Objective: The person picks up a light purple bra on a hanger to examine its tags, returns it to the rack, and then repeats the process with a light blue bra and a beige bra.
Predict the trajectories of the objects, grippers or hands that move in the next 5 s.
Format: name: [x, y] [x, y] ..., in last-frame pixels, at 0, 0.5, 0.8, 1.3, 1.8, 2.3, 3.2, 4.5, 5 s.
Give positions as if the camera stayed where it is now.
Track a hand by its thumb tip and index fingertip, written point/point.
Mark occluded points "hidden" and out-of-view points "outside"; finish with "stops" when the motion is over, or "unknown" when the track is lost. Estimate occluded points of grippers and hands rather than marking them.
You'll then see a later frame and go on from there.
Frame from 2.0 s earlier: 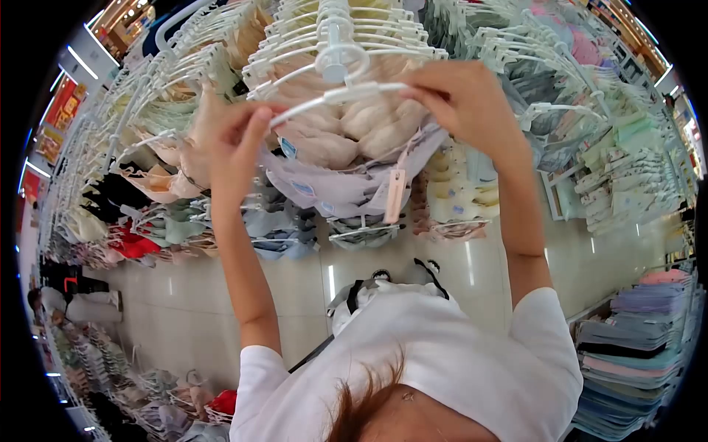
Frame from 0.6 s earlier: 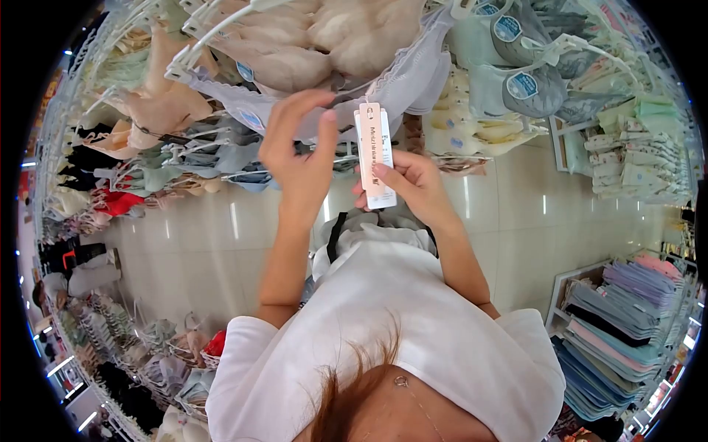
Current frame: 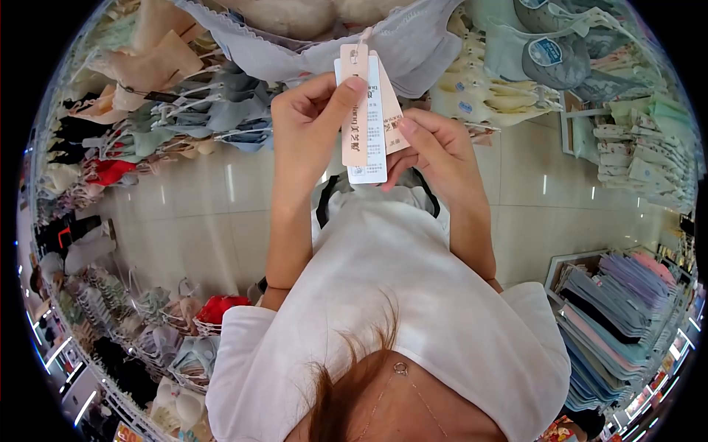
light purple bra on hanger: [315, 60] [317, 56] [311, 60] [300, 62] [316, 58] [330, 55] hidden [329, 77] [329, 77]
left hand: [361, 80]/[365, 84] [331, 61]/[365, 70] [330, 63]/[349, 78] [354, 82]/[342, 105] unknown
right hand: [408, 118]/[378, 132] [427, 124]/[410, 150] [411, 131]/[425, 155] [435, 106]/[431, 152] [450, 105]/[432, 153] [457, 76]/[433, 61] unknown

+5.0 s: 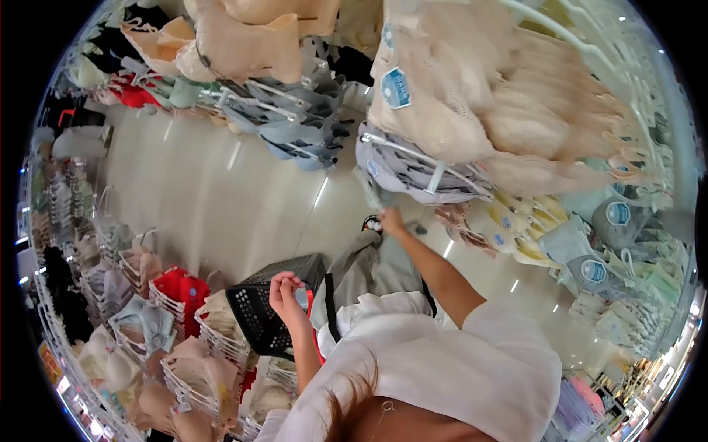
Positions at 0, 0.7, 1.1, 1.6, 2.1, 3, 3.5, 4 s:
light blue bra on hanger: [372, 190] [458, 268] [442, 248] [433, 205] [437, 225] [427, 270] [471, 257] [448, 246]
left hand: [286, 277]/[293, 275] [311, 229]/[331, 190] [347, 208]/[333, 184] [356, 213]/[349, 193] [368, 233]/[352, 218] [364, 301]/[395, 279] [332, 309]/[337, 271] [314, 282]/[327, 255]
right hand: [377, 217]/[381, 215] [627, 279]/[617, 261] [651, 254]/[670, 235] [497, 249]/[485, 230] [492, 291]/[491, 272] [483, 342]/[496, 320] [561, 299]/[556, 272] [539, 270]/[541, 256]

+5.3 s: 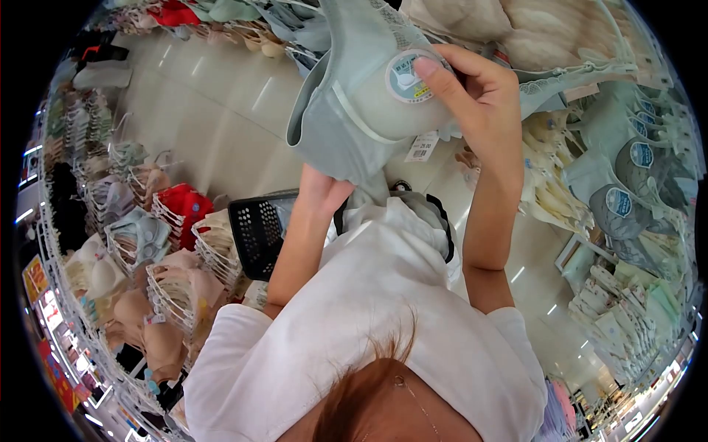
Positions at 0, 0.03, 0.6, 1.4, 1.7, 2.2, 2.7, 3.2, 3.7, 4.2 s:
light blue bra on hanger: [426, 94] [425, 92] [402, 94] [460, 86] [475, 89] [573, 186] [560, 196] [561, 192] [556, 179] [555, 177]
left hand: [325, 125]/[352, 110] [325, 122]/[352, 109] [311, 127]/[342, 112] [293, 141]/[314, 132] [354, 160]/[373, 152] [523, 218]/[521, 188] [524, 220]/[517, 209] [501, 237]/[516, 209] [496, 238]/[514, 201] [495, 232]/[510, 198]
right hand: [421, 68]/[413, 57] [422, 65]/[413, 55] [422, 64]/[413, 59] [531, 120]/[542, 109] [523, 109]/[553, 103] [523, 217]/[550, 195] [525, 243]/[525, 233] [525, 242]/[524, 234] [522, 235]/[523, 228] [534, 232]/[533, 220]

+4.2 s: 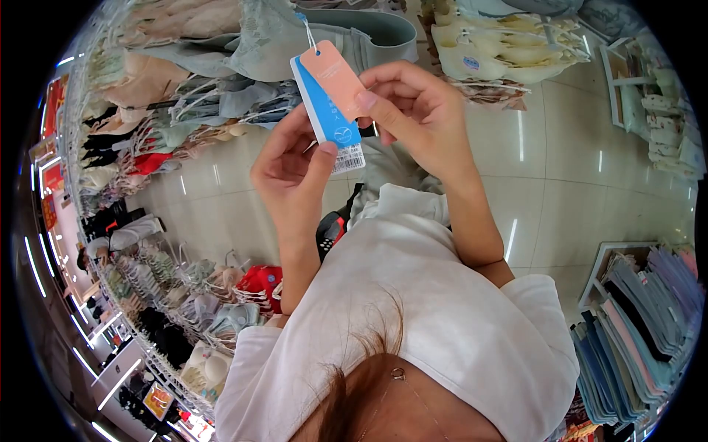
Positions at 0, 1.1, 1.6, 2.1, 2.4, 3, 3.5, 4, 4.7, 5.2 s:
light blue bra on hanger: [282, 46] [270, 40] [376, 132] [394, 98] [399, 102] [381, 94] stops
black shopping basket with red handle: [331, 232] [331, 232] [331, 232] [331, 232] [331, 232] [254, 272] [250, 265] [218, 248] [178, 251] [177, 232]
beige bra on hanger: [127, 108] [127, 108] [127, 108] [127, 108] [127, 108] [127, 108] [127, 108] [127, 108] [127, 108] [113, 140]
left hand: [331, 141]/[307, 101] [264, 181]/[272, 171] [244, 207]/[249, 199] [345, 262]/[345, 265] [341, 261]/[342, 265] [334, 243]/[330, 237] [341, 249]/[337, 244] [274, 244]/[270, 240] [225, 250]/[225, 248] [204, 244]/[203, 240]

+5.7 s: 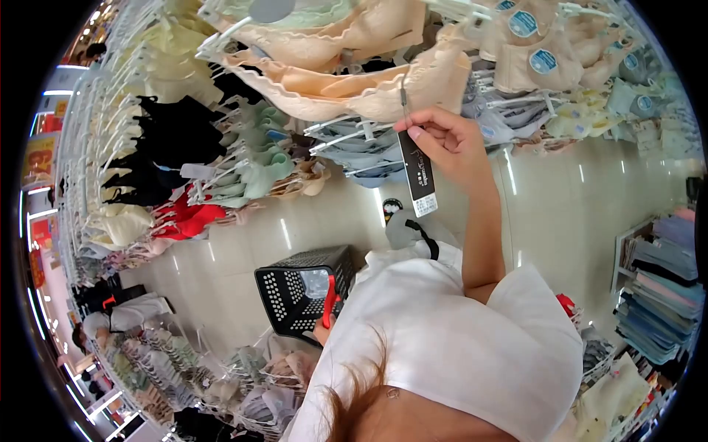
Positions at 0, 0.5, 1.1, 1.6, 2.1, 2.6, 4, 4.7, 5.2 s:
black shopping basket with red handle: [303, 292] [270, 281] stops
beige bra on hanger: [348, 97] [361, 120] [369, 116] [376, 122] [361, 150] [351, 151] [359, 122] [331, 132] [330, 119]
left hand: [327, 318]/[317, 317] [363, 153]/[369, 148] [385, 155]/[400, 142] [384, 151]/[402, 153] [386, 180]/[393, 197] [372, 185]/[376, 199] [383, 160]/[391, 168] [368, 180]/[378, 180] [380, 220]/[382, 200]
right hand: [413, 132]/[402, 125] [419, 178]/[402, 159] [429, 176]/[419, 171] [395, 213]/[386, 204] [353, 241]/[349, 230] [340, 244]/[337, 234] [422, 160]/[419, 162] [390, 139]/[397, 156] [377, 133]/[381, 156]

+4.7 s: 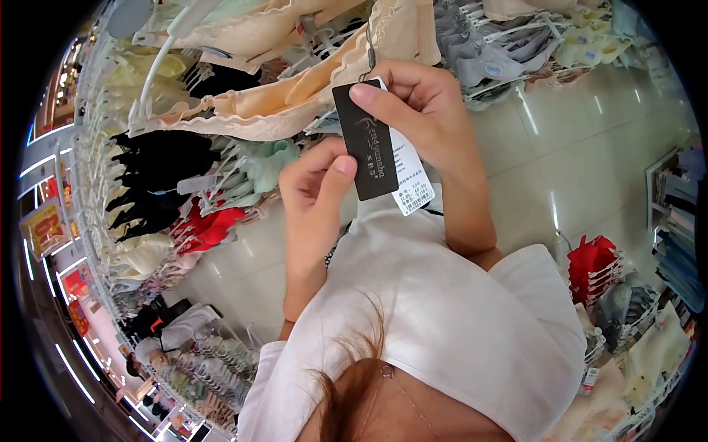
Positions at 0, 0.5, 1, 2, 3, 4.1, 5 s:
beige bra on hanger: [290, 108] [280, 94] [271, 104] [272, 73] [280, 75] [321, 90] [323, 93]
left hand: [346, 152]/[361, 149] [373, 199]/[371, 173] [363, 203]/[365, 179] [413, 129]/[381, 145] [447, 168]/[425, 130] [388, 168]/[395, 148] [393, 161]/[398, 144]
right hand: [356, 94]/[375, 113] [336, 92]/[355, 119] [342, 76]/[342, 108] [396, 72]/[392, 44] [430, 120]/[417, 75] [465, 116]/[434, 135] [461, 110]/[435, 129]

